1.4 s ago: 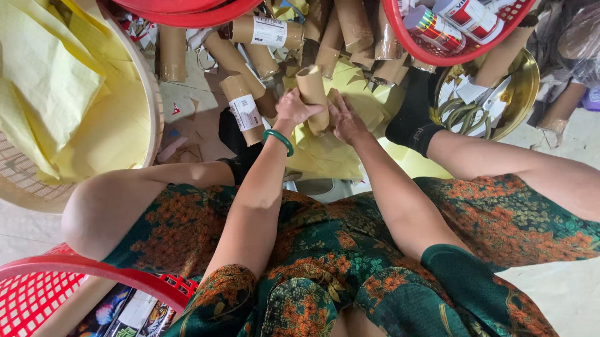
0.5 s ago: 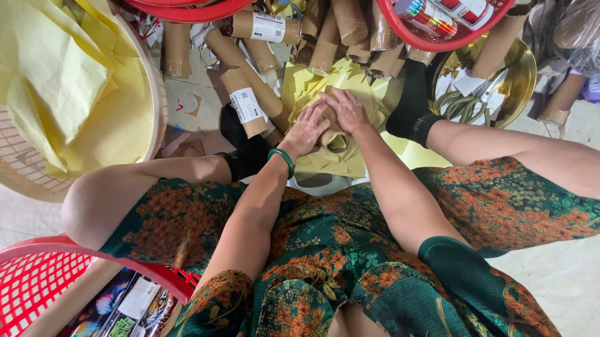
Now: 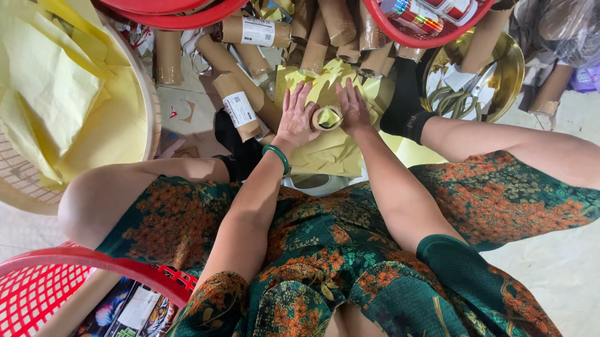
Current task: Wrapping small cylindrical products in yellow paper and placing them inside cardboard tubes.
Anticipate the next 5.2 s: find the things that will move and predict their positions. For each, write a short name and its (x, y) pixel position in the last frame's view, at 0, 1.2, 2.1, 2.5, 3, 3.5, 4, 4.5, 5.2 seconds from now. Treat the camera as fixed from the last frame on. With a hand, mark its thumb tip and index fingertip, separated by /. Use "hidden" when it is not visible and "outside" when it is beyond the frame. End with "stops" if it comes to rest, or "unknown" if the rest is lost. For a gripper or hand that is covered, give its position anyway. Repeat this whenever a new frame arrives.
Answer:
plain brown cardboard tube: (326, 119) (318, 103) (315, 100) (303, 87) (301, 83) hidden hidden hidden hidden
yellow wrapping paper sheet: (327, 118) (318, 101) (315, 99) (303, 85) (307, 84) (320, 47) (315, 35) (309, 37) (345, 24)
red holographic cylindrical roll: hidden hidden hidden hidden hidden hidden outside (280, 18) (317, 17)
left hand: (318, 130)/(316, 107) (320, 122)/(304, 90) (320, 113)/(304, 88) (311, 97)/(295, 75) (299, 97)/(287, 69) (301, 69)/(294, 33) (310, 53)/(295, 38) (266, 42)/(283, 28) (261, 42)/(298, 17)
right hand: (341, 119)/(338, 82) (331, 105)/(328, 70) (332, 105)/(328, 69) (320, 73)/(323, 64) (313, 72)/(311, 74) (358, 21)/(357, 17) (318, 43)/outside (338, 39)/outside (294, 61)/(305, 18)

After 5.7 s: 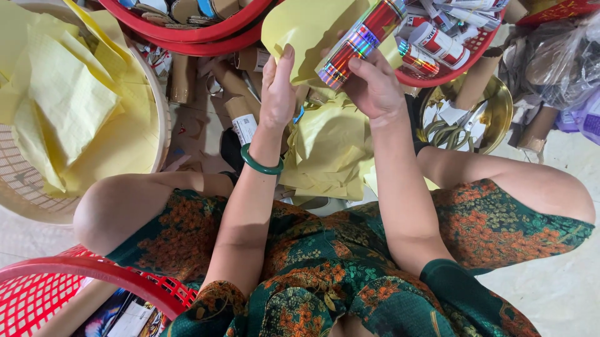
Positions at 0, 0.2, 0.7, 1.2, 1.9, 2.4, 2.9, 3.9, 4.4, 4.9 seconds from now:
plain brown cardboard tube: hidden hidden hidden hidden hidden hidden hidden (308, 71) (308, 71) (303, 83)
yellow wrapping paper sheet: (314, 37) (309, 38) (338, 38) (336, 39) (274, 31) (287, 42) (290, 65) (281, 67) (270, 80) (247, 89)
red holographic cylindrical roll: (361, 43) (367, 43) (305, 69) (324, 23) (249, 41) hidden hidden hidden hidden hidden
left hand: (287, 50)/(300, 36) (278, 52)/(301, 42) (277, 61)/(299, 42) (295, 52)/(303, 40) (280, 62)/(263, 48) (309, 65)/(297, 45) (297, 65)/(285, 53) (264, 39)/(265, 42) (289, 75)/(267, 63) (264, 84)/(244, 77)
right hand: (352, 62)/(343, 35) (359, 66)/(350, 36) (305, 105)/(305, 70) (317, 71)/(328, 30) (294, 86)/(292, 64) (312, 88)/(306, 64) (309, 93)/(299, 89) (330, 81)/(317, 72) (297, 100)/(296, 99) (306, 82)/(313, 56)

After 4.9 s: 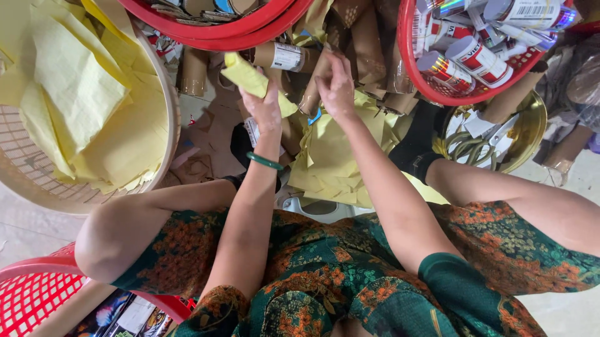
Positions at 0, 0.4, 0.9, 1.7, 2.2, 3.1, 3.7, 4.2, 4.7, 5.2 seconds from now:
plain brown cardboard tube: (316, 82) (317, 81) hidden hidden (334, 84) stops
cardboard tube with white shipping label: (285, 57) (263, 58) (321, 67) (353, 136) (327, 124) (335, 116) (336, 118) (261, 88) stops
yellow wrapping paper sheet: (256, 83) (300, 63) (339, 80) (321, 38) (325, 103) (335, 107) hidden hidden hidden hidden
red holographic cylindrical roll: (446, 72) (446, 72) (446, 72) (446, 72) (446, 72) (446, 72) (446, 72) (446, 72) (446, 72) (451, 49)
left hand: (274, 79)/(253, 71) (304, 79)/(286, 58) (331, 93)/(331, 70) (337, 37)/(325, 25) (326, 121)/(319, 92) (336, 119)/(332, 99) (334, 115)/(329, 99) (303, 70)/(303, 62) (332, 81)/(333, 73) (368, 81)/(368, 65)
right hand: (318, 79)/(327, 52) (332, 80)/(335, 55) (323, 68)/(346, 30) (327, 107)/(328, 53) (328, 130)/(327, 88) (336, 110)/(342, 102) (345, 106)/(345, 101) (316, 108)/(314, 91) (392, 55)/(389, 51) (433, 52)/(454, 33)

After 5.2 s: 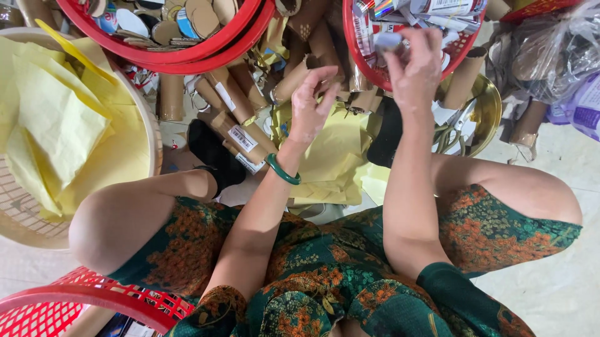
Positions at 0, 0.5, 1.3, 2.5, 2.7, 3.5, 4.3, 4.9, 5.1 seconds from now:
red holographic cylindrical roll: (394, 44) (335, 60) (320, 69) (265, 45) (270, 46) (293, 56) (272, 47) (210, 44) (262, 47)
white shipping label: hidden (331, 72) (319, 82) (303, 57) (304, 58) (315, 61) (302, 70) (255, 55) (281, 59)
left hand: (333, 83)/(331, 69) (345, 93)/(332, 61) (329, 92)/(307, 70) (299, 66)/(284, 53) (300, 66)/(284, 52) (288, 65)/(268, 53) (292, 70)/(277, 52) (247, 61)/(235, 49) (283, 67)/(272, 57)
right hand: (388, 52)/(402, 34) (342, 73)/(348, 65) (342, 62)/(336, 56) (328, 67)/(327, 70) (328, 67)/(327, 71) (324, 71)/(325, 74) (319, 78)/(323, 77) (332, 107)/(333, 106) (312, 76)/(302, 77)

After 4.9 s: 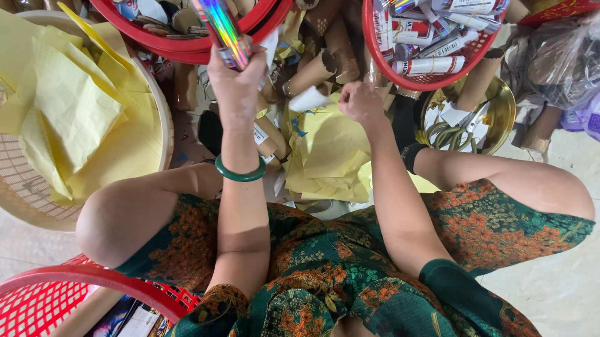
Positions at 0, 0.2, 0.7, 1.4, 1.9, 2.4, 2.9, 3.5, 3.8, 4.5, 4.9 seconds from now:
plain brown cardboard tube: (310, 74) (310, 74) (314, 82) (333, 74) (346, 79) (338, 55) (339, 67) (314, 73) (304, 76) (304, 76) hidden
red holographic cylindrical roll: (223, 32) (275, 37) (308, 79) (307, 61) (309, 61) (295, 46) (300, 36) (300, 71) (300, 84) (306, 100) (280, 62)
white shipping label: (268, 45) (294, 50) (350, 47) (364, 86) (355, 88) (344, 71) (344, 77) hidden hidden (293, 89) hidden
yellow wrapping paper sheet: hidden hidden hidden hidden hidden hidden hidden (335, 145) (335, 145) (333, 143) (324, 112)
left hand: (260, 51)/(248, 38) (295, 59)/(284, 48) (305, 97)/(297, 75) (326, 79)/(321, 62) (326, 87)/(335, 67) (326, 73)/(325, 52) (319, 63)/(309, 29) (311, 91)/(298, 78) (311, 90)/(303, 89) (312, 107)/(305, 102) (289, 62)/(283, 53)
right hand: (342, 103)/(343, 102) (324, 70)/(313, 71) (364, 48)/(368, 45) (372, 81)/(379, 69) (368, 76)/(377, 64) (343, 64)/(353, 37) (330, 82)/(339, 52) (326, 86)/(325, 81) (322, 113)/(323, 107) (336, 140)/(335, 128) (337, 96)/(343, 92)

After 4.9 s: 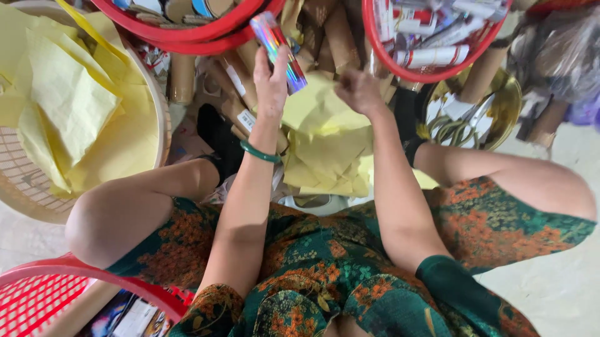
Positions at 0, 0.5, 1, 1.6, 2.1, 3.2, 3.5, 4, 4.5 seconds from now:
red holographic cylindrical roll: (278, 52) (322, 51) (339, 40) (372, 44) (374, 96) hidden hidden hidden hidden
yellow wrapping paper sheet: (323, 105) (322, 5) (297, 24) (357, 18) (355, 69) (307, 56) (281, 44) (312, 48) (305, 49)
left hand: (288, 52)/(282, 43) (316, 55)/(308, 31) (337, 64)/(318, 22) (303, 50)/(298, 21) (277, 49)/(329, 37) (305, 49)/(312, 40) (285, 52)/(286, 41) (320, 68)/(298, 36) (322, 62)/(313, 39)
right hand: (338, 88)/(344, 84) (370, 48)/(360, 52) (350, 56)/(336, 37) (364, 51)/(376, 23) (377, 69)/(366, 39) (338, 75)/(323, 68) (318, 97)/(311, 76) (319, 95)/(320, 88) (328, 75)/(345, 53)

